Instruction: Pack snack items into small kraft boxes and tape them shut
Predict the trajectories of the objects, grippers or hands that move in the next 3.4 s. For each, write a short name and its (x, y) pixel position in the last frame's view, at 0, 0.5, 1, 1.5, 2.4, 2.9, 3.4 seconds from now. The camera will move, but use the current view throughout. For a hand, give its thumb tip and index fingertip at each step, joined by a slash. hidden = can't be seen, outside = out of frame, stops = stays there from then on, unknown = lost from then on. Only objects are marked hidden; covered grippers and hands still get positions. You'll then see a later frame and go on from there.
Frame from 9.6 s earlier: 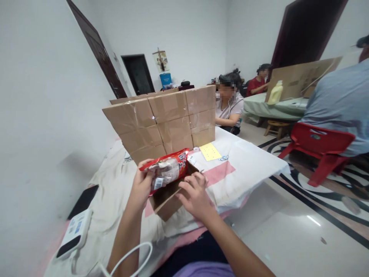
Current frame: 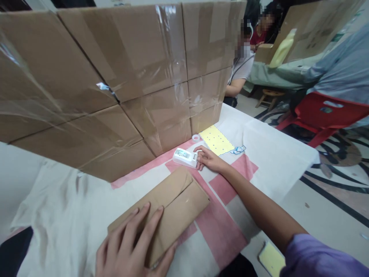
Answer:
small kraft cardboard box: (161, 215) (167, 203) (170, 199) (170, 197) (183, 209) (175, 213) (184, 209)
left hand: (159, 233)/(158, 206) (174, 228)/(166, 205) (178, 229)/(168, 207) (178, 229)/(168, 207) (192, 242)/(179, 214) (187, 240)/(180, 206) (190, 243)/(195, 217)
right hand: (195, 160)/(194, 153) (201, 167)/(196, 153) (186, 176)/(178, 162) (185, 174)/(182, 167) (211, 200)/(230, 196) (176, 193)/(180, 173) (200, 203)/(198, 185)

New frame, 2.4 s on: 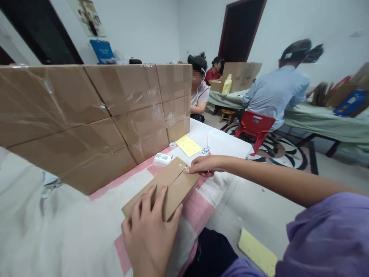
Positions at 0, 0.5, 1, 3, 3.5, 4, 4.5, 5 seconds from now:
small kraft cardboard box: (164, 192) (160, 198) (166, 195) (199, 120) stops
small kraft cardboard box: hidden hidden hidden hidden (30, 151) (11, 161) outside (118, 233)
left hand: (172, 202)/(162, 187) (169, 208)/(162, 186) (171, 211)/(173, 190) (102, 217)/(105, 209) unknown
right hand: (183, 174)/(196, 173) (159, 176)/(160, 166) (176, 179)/(174, 171) (147, 171)/(142, 172) outside outside outside (168, 180)/(163, 178)

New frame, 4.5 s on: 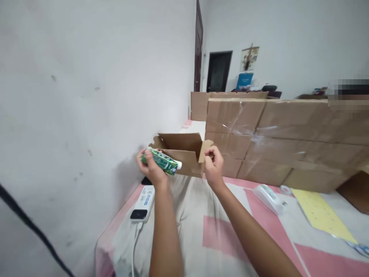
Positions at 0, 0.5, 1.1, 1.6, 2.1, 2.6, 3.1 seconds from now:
small kraft cardboard box: (182, 154) (244, 225) (248, 230) (240, 221) (240, 227) (246, 225) (256, 232)
green and white tube: (161, 161) (225, 190) (249, 190) (233, 210) (219, 220) (230, 217) (252, 241)
left hand: (146, 152)/(145, 151) (221, 168)/(207, 157) (246, 196)/(223, 169) (228, 237)/(231, 240) (237, 255)/(242, 254) (245, 263)/(240, 247) (240, 244)/(255, 234)
right hand: (206, 157)/(206, 157) (291, 231)/(285, 223) (255, 207)/(243, 179) (257, 218)/(244, 211) (239, 236)/(221, 217) (291, 219)/(279, 201) (320, 237)/(300, 209)

